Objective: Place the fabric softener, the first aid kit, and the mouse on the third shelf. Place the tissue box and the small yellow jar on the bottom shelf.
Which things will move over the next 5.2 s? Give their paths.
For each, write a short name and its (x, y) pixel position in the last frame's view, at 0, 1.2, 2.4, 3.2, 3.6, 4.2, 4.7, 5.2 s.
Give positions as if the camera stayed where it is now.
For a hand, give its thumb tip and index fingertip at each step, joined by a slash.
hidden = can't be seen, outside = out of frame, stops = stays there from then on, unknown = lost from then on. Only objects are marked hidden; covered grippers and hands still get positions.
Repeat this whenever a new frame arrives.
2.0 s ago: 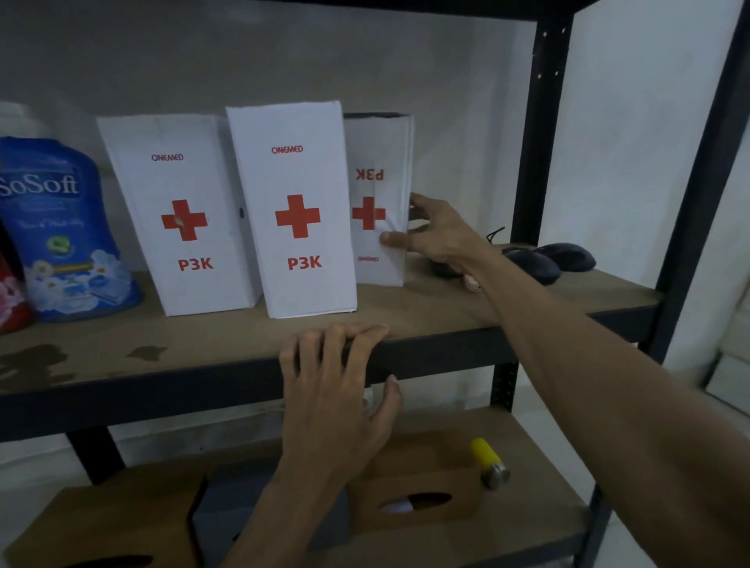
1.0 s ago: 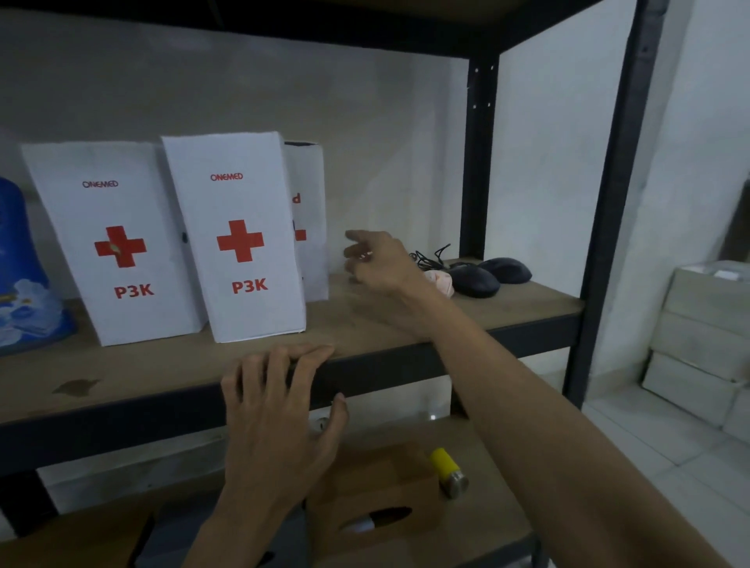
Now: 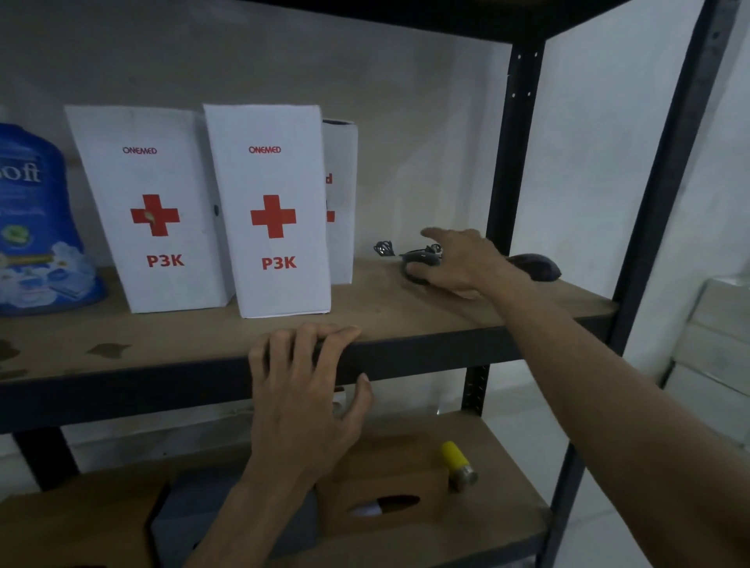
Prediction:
dark gray wired mouse: (417, 266) (384, 269) stops
black wired mouse: (505, 274) (505, 274) (470, 275) stops
dark gray wired mouse: (536, 267) (536, 267) (536, 267) (508, 270) stops
left hand: (364, 378)/(344, 336) (364, 376)/(341, 335) (365, 376)/(340, 333) (364, 375)/(338, 333) (363, 375)/(341, 333) (363, 373)/(345, 328) (358, 405)/(346, 339) outside/(377, 566)
right hand: (409, 266)/(424, 231) (427, 274)/(441, 260) (470, 270)/(482, 263) (501, 275)/(518, 257) (499, 278)/(511, 258) (511, 258)/(527, 239) (418, 388)/(438, 342) (455, 551)/(453, 513)

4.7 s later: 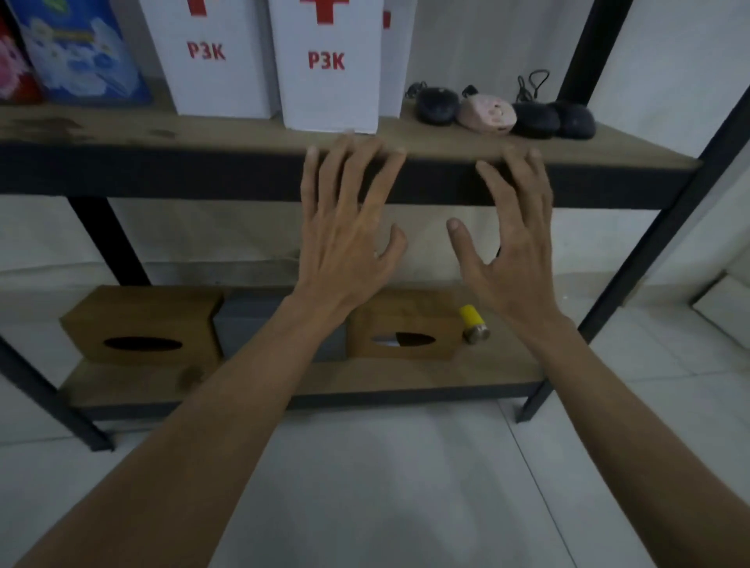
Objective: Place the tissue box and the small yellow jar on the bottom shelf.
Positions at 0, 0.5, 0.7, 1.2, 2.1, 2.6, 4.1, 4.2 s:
mustard brown tissue box: (145, 326) (145, 326) (145, 326) (145, 326) (145, 326) (145, 326) (139, 343) (138, 344)
small yellow jar with silver lid: (473, 323) (473, 323) (473, 323) (473, 323) (481, 312) (467, 303) stops
left hand: (396, 226)/(391, 155) (388, 415)/(393, 377) (385, 433)/(385, 379) (384, 451)/(382, 386) (387, 454)/(383, 384) (388, 433)/(386, 374) (126, 301)/(99, 291) (172, 313)/(124, 296)
right hand: (457, 218)/(487, 173) (460, 375)/(463, 352) (469, 395)/(476, 369) (465, 337)/(489, 318) (480, 311)/(481, 300) (478, 327)/(489, 309) (287, 417)/(287, 387) (285, 417)/(286, 386)

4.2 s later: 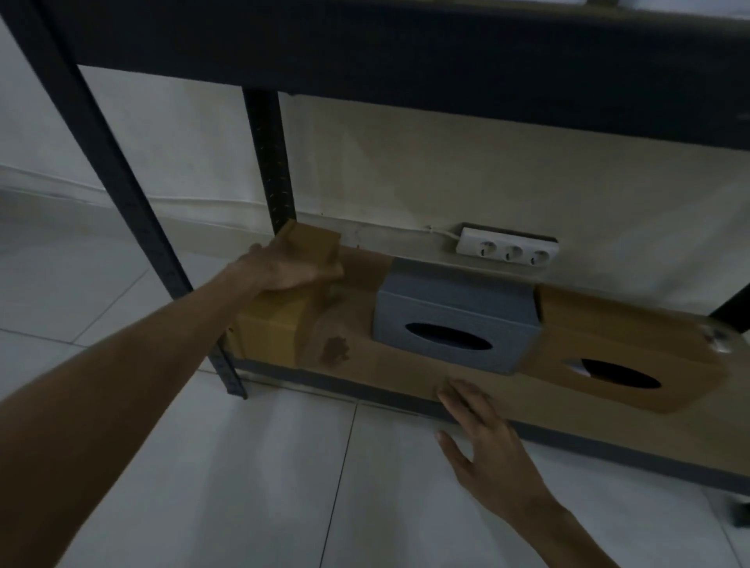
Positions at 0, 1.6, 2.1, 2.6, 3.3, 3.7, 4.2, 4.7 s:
mustard brown tissue box: (287, 297) (302, 285) (292, 287) (283, 288) stops
gray tissue box: (456, 316) (456, 316) (456, 316) (456, 316) (448, 314) (442, 295) (444, 313) (440, 311)
left hand: (334, 273)/(285, 243) (299, 274)/(260, 292) unknown
right hand: (439, 428)/(440, 388) (439, 436)/(442, 386) (440, 439)/(442, 388) (440, 441)/(443, 386) (440, 438)/(442, 383) (440, 440)/(443, 385) (441, 442)/(443, 386) (589, 418)/(582, 394)

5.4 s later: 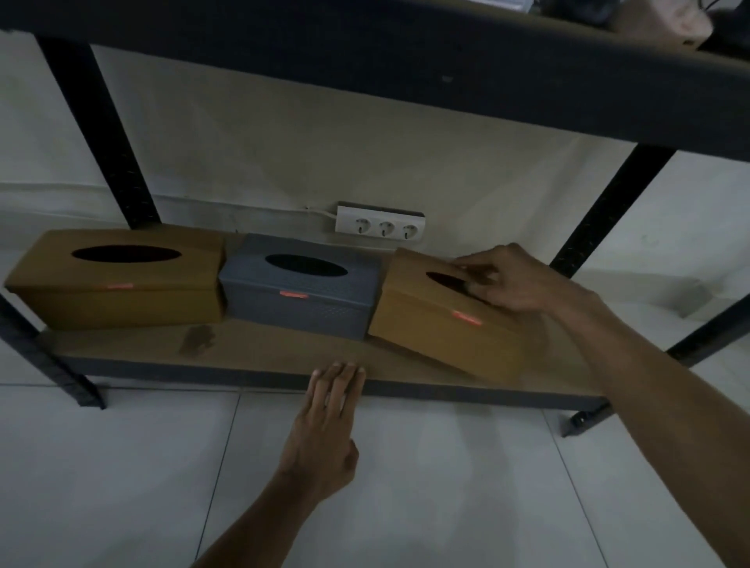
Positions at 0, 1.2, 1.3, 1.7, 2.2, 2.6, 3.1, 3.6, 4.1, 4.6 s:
mustard brown tissue box: (123, 278) (123, 278) (123, 278) (123, 278) (123, 278) (125, 278) (173, 247) (200, 230) stops
gray tissue box: (302, 287) (302, 287) (302, 287) (302, 287) (302, 281) (306, 282) (324, 262) (340, 249) (341, 246) (338, 242)
left hand: (352, 453)/(354, 375) (358, 442)/(361, 369) (356, 430)/(363, 365) (253, 428)/(261, 359) (161, 414)/(195, 349) (132, 320)/(106, 259) (169, 283)/(163, 234) (186, 273)/(199, 227) (191, 279)/(198, 227) (223, 300)/(199, 236)
right hand: (462, 288)/(449, 261) (464, 342)/(441, 270) (438, 339)/(425, 267) (318, 348)/(312, 288) (282, 323)/(280, 270) (327, 318)/(294, 267) (356, 289)/(322, 250) (358, 278)/(338, 241) (358, 273)/(338, 237) (355, 266)/(353, 226)

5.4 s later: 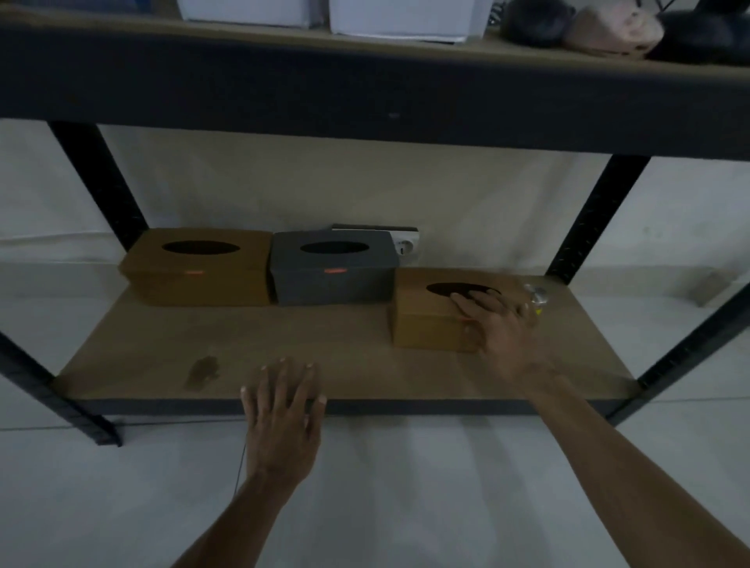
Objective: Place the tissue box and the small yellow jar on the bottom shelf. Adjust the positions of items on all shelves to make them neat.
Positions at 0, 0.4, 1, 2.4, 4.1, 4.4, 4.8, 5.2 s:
tan brown tissue box: (458, 309) (467, 304) (458, 274) (445, 270) stops
small yellow jar with silver lid: (536, 300) (536, 300) (536, 300) (536, 300) hidden (510, 280) stops
right hand: (471, 322)/(456, 290) (482, 322)/(468, 291) (457, 290)/(455, 263) (445, 283)/(436, 255) unknown

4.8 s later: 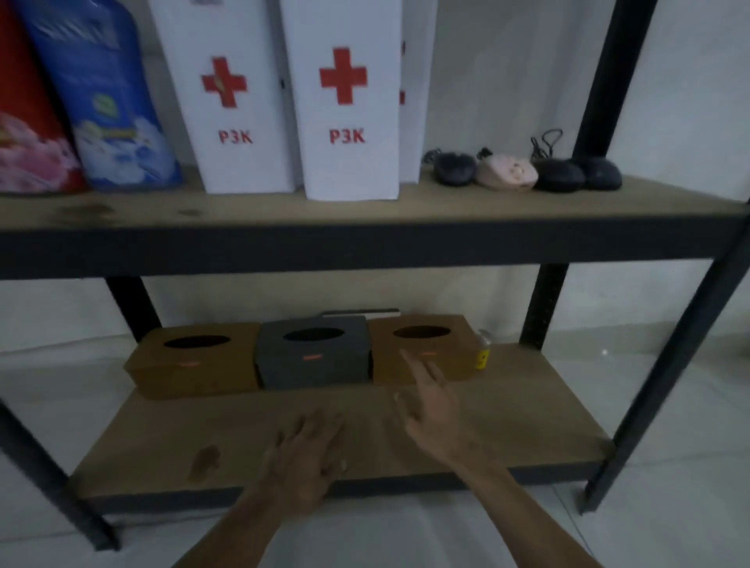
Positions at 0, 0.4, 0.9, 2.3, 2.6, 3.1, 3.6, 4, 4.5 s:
large white first aid box: (345, 94) (345, 94) (345, 94) (345, 94) (345, 94) (345, 94) (345, 94) (357, 86) (360, 87)
blue fabric softener bottle: (103, 94) (103, 94) (103, 94) (140, 87) (152, 86) (137, 81) (116, 67) stops
red fabric softener bottle: (28, 111) (28, 111) (28, 111) (63, 89) (70, 86) (51, 79) (27, 66) stops
left hand: (346, 457)/(344, 413) (226, 340)/(242, 304) (0, 243)/(16, 216) (93, 137)/(36, 124) (107, 139)/(46, 123) (97, 148)/(54, 149) (201, 136)/(156, 99) (252, 150)/(215, 117) (262, 154)/(232, 116)
right hand: (400, 404)/(405, 352) (265, 305)/(267, 265) (91, 207)/(92, 169) (126, 150)/(163, 127) (140, 147)/(176, 126) (127, 171)/(164, 136) (290, 83)/outside (326, 157)/(393, 116) (337, 148)/(359, 120)

